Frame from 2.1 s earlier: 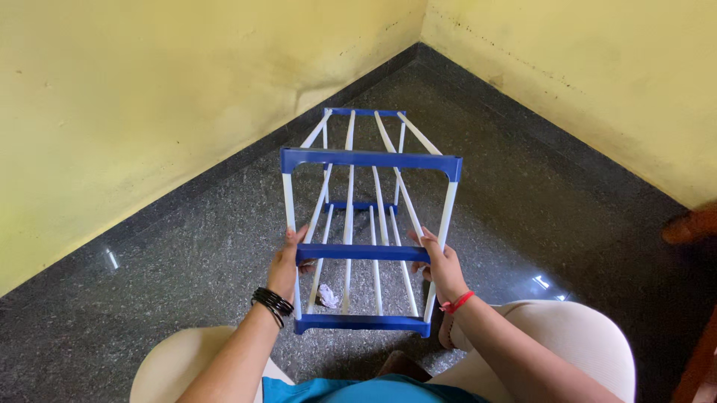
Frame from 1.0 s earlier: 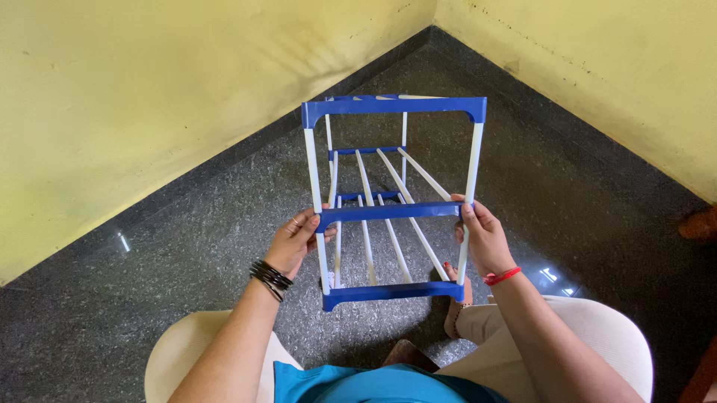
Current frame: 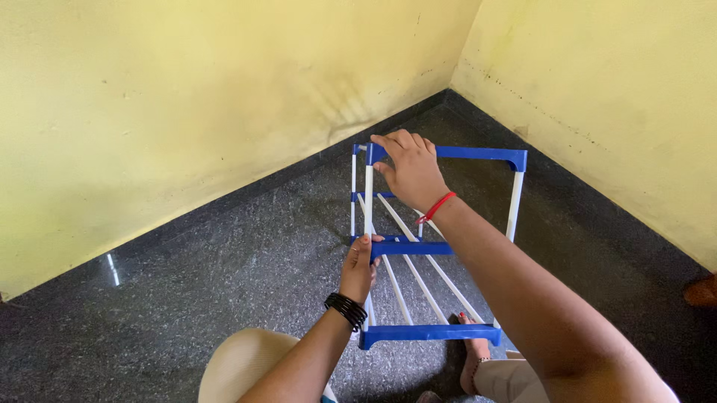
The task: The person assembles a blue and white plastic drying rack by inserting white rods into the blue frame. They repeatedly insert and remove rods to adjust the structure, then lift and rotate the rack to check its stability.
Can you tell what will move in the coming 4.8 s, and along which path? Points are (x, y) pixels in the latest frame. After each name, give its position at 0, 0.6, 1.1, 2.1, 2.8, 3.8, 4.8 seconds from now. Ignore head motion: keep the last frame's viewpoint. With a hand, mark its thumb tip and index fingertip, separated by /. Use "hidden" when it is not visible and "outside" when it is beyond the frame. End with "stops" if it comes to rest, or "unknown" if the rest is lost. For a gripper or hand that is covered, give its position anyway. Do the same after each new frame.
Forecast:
blue and white plastic rack: (426, 235) (421, 231) (401, 230) (369, 223) (382, 191) (394, 179) (438, 191)
left hand: (366, 240)/(380, 244) (350, 229)/(365, 235) (331, 222)/(306, 217) (414, 280)/(421, 287) (392, 254)/(388, 237) (382, 276)/(389, 283) (364, 248)/(370, 247)
right hand: (377, 167)/(372, 140) (401, 168)/(407, 125) (477, 167)/(474, 158) (457, 164)/(450, 156) (437, 210)/(431, 205) (446, 194)/(441, 199) (474, 200)/(489, 178)

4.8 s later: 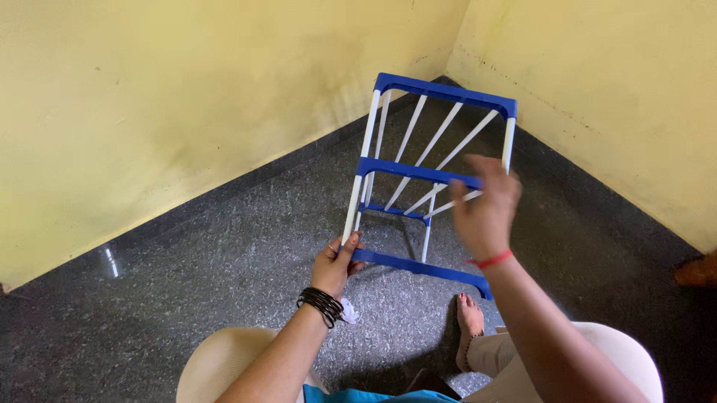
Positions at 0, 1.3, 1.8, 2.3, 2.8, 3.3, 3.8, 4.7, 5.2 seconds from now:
blue and white plastic rack: (426, 179) (419, 214) (392, 224) (408, 223) (407, 223) (397, 224) (373, 217) (384, 207) (396, 213)
left hand: (353, 237)/(360, 236) (322, 271)/(322, 283) (298, 258)/(292, 267) (318, 231)/(323, 237) (321, 228)/(324, 238) (312, 226)/(319, 236) (340, 227)/(333, 214) (327, 218)/(331, 211) (365, 231)/(330, 196)
right hand: (458, 186)/(472, 163) (354, 205)/(357, 183) (437, 163)/(454, 126) (390, 131)/(401, 106) (377, 120)/(381, 106) (456, 178)/(451, 152) (434, 167)/(438, 150) (487, 263)/(493, 244) (438, 269)/(446, 280)

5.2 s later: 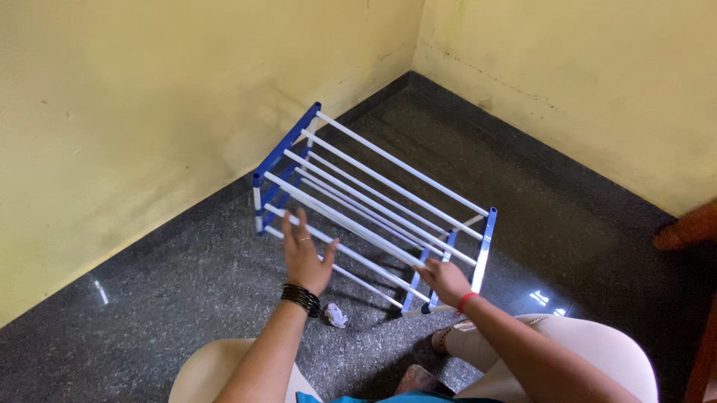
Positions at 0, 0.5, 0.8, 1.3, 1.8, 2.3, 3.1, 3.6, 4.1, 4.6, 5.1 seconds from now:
blue and white plastic rack: (370, 218) (344, 198) (335, 199) (331, 201) (330, 206) (329, 207) (323, 204) (340, 203) (381, 221) (381, 217) (376, 217)
left hand: (337, 241)/(297, 210) (380, 305)/(367, 286) (346, 269)/(341, 262) (341, 264)/(333, 235) (317, 257)/(330, 257) (308, 256)/(334, 261) (294, 241)/(321, 243) (317, 244)/(317, 241) (332, 261)/(324, 261) (338, 243)/(335, 249) (337, 241)/(333, 247)
right hand: (417, 270)/(427, 279) (342, 233)/(342, 228) (356, 246)/(355, 223) (352, 268)/(353, 257) (332, 259)/(333, 258) (334, 215)/(334, 231) (340, 241)/(346, 250) (366, 234)/(373, 250) (370, 200)/(396, 206) (349, 172)/(339, 144) (319, 168)/(309, 148)

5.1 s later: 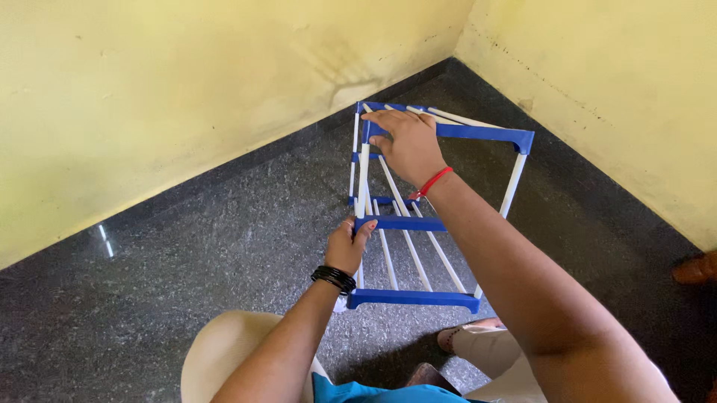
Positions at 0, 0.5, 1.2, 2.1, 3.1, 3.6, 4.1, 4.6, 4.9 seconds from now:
blue and white plastic rack: (420, 204) (400, 199) (381, 177) (379, 178) (379, 177) (379, 172) (398, 162) (402, 160) (407, 159)
left hand: (373, 222)/(366, 228) (340, 203)/(338, 213) (384, 250)/(385, 234) (388, 240)/(388, 233) (386, 237)/(388, 237) (387, 229)/(386, 225) (336, 217)/(310, 204) (329, 227)/(342, 224) (331, 222)/(345, 221)
right hand: (373, 143)/(366, 120) (489, 157)/(523, 135) (424, 200)/(415, 204) (484, 127)/(473, 120) (487, 144)/(474, 120) (475, 149)/(508, 115) (437, 180)/(424, 187) (438, 176)/(427, 186) (443, 173)/(433, 181)

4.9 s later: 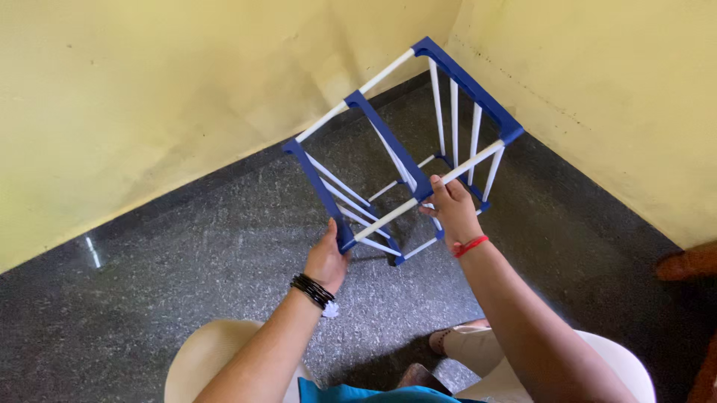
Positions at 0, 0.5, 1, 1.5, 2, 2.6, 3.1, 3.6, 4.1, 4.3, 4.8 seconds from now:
blue and white plastic rack: (403, 162) (423, 160) (432, 184) (431, 192) (426, 211) (434, 221) (426, 215) (387, 202) (386, 197) (392, 200) (399, 198)
left hand: (329, 223)/(342, 223) (355, 228)/(350, 223) (373, 238)/(362, 236) (392, 262)/(382, 263) (298, 222)/(303, 221) (291, 218)/(308, 216) (325, 222)/(294, 224) (385, 239)/(361, 224) (349, 232)/(327, 209) (337, 228)/(314, 209) (310, 228)/(314, 229)
right hand: (438, 176)/(429, 184) (471, 185)/(470, 183) (497, 215)/(552, 185) (394, 144)/(392, 144) (372, 171)/(378, 157) (378, 182)/(385, 166) (373, 169)/(375, 160) (350, 173)/(355, 161) (446, 207)/(448, 180) (439, 218)/(438, 207) (374, 225)/(374, 218)

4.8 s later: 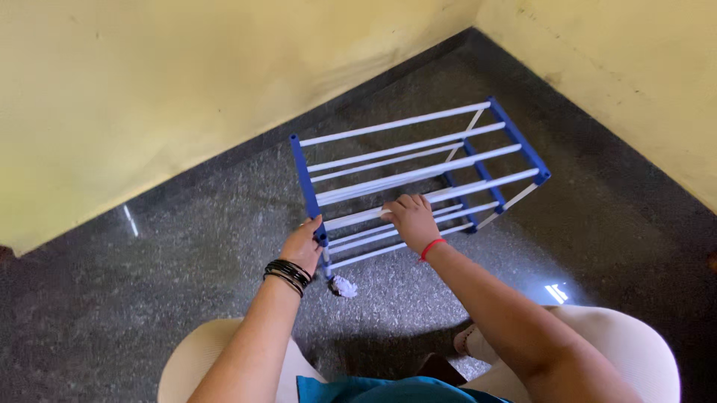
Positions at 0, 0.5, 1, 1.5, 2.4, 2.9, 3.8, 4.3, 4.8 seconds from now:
blue and white plastic rack: (412, 185) (413, 170) (413, 170) (411, 178) (403, 182) (394, 204) (401, 205) stops
crumpled white cloth: (344, 288) (344, 288) (366, 285) (340, 234) (478, 187) (478, 203) (359, 202) (307, 218) (453, 196)
left hand: (318, 216)/(322, 217) (312, 246)/(307, 231) (286, 256)/(292, 247) (313, 237)/(305, 225) (318, 235)/(303, 219) (294, 236)/(288, 232) (298, 234)/(288, 223) stops
right hand: (385, 214)/(384, 206) (348, 324)/(334, 321) (374, 296)/(368, 294) (360, 245)/(339, 231) (486, 192)/(473, 182) (480, 207)/(476, 196) (366, 200)/(364, 186) (313, 224)/(308, 212) (456, 201)/(448, 189)

